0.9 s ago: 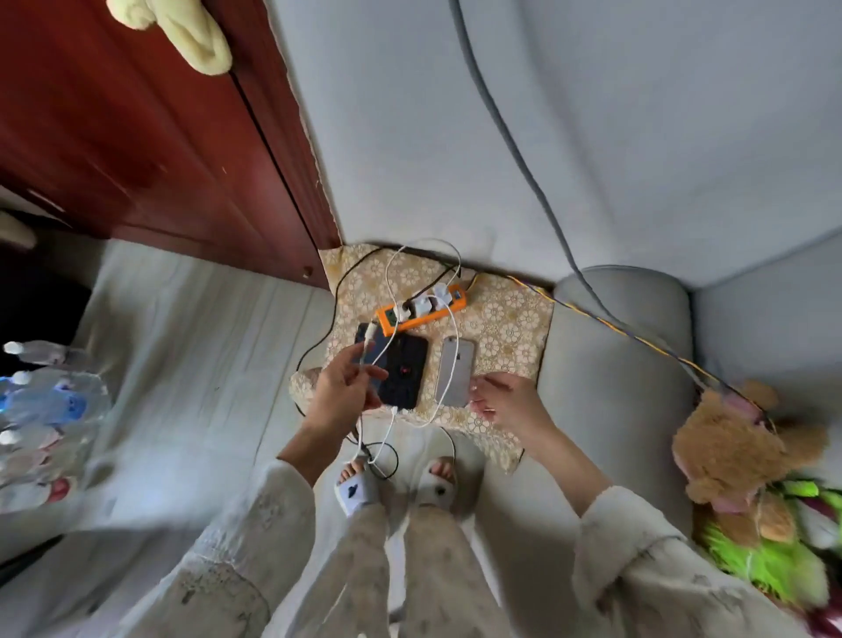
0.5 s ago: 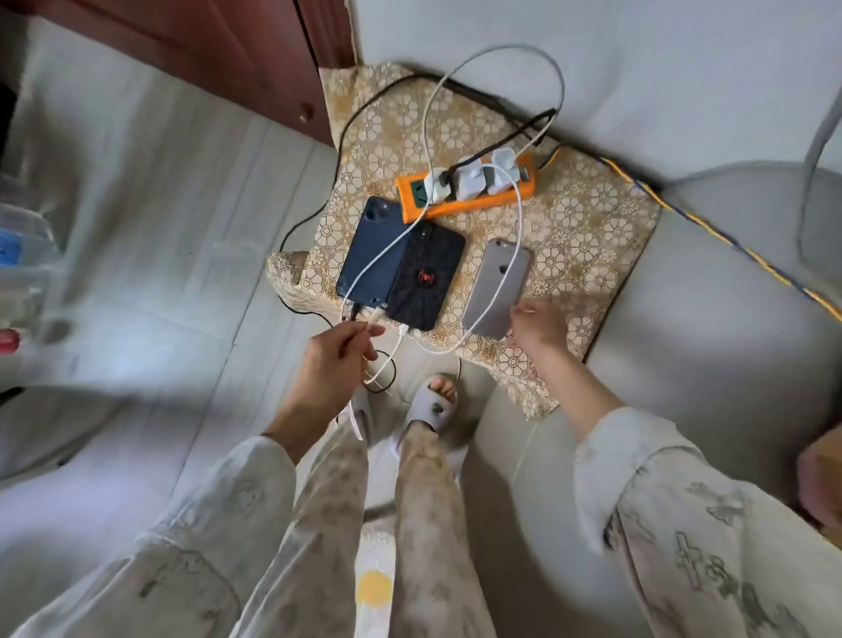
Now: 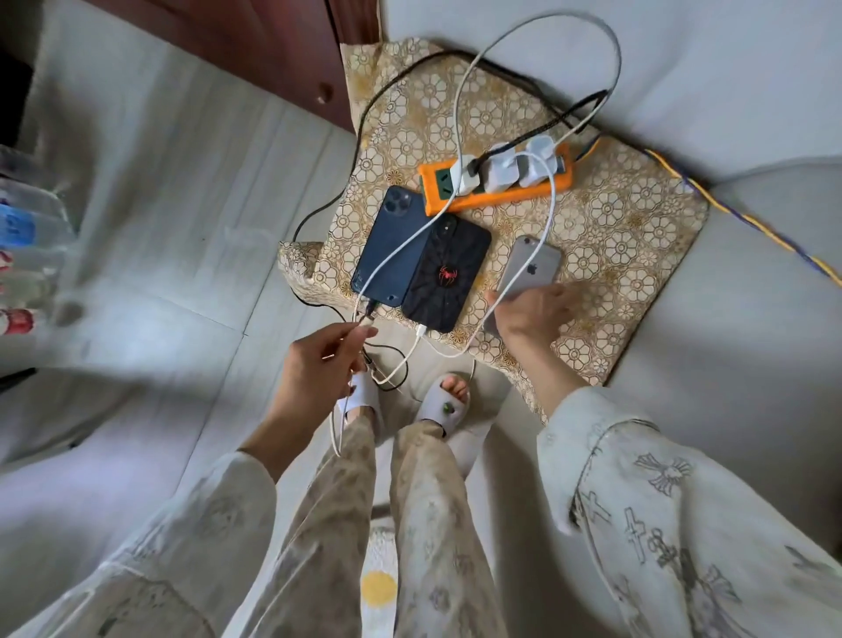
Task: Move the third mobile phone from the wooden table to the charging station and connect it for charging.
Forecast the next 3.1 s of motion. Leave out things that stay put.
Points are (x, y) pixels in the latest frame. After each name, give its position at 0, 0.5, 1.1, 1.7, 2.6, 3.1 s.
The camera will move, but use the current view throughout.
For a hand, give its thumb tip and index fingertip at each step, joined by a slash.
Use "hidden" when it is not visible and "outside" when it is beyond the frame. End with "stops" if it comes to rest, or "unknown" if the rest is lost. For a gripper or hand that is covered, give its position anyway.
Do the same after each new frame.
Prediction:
silver-gray smartphone: (524, 281) (586, 348) hidden hidden hidden (645, 347)
white charging cable: (418, 233) (435, 227) hidden hidden hidden (397, 231)
left hand: (361, 324)/(376, 331) (425, 337)/(433, 339) unknown
right hand: (493, 293)/(558, 288) (556, 325)/(561, 343) unknown

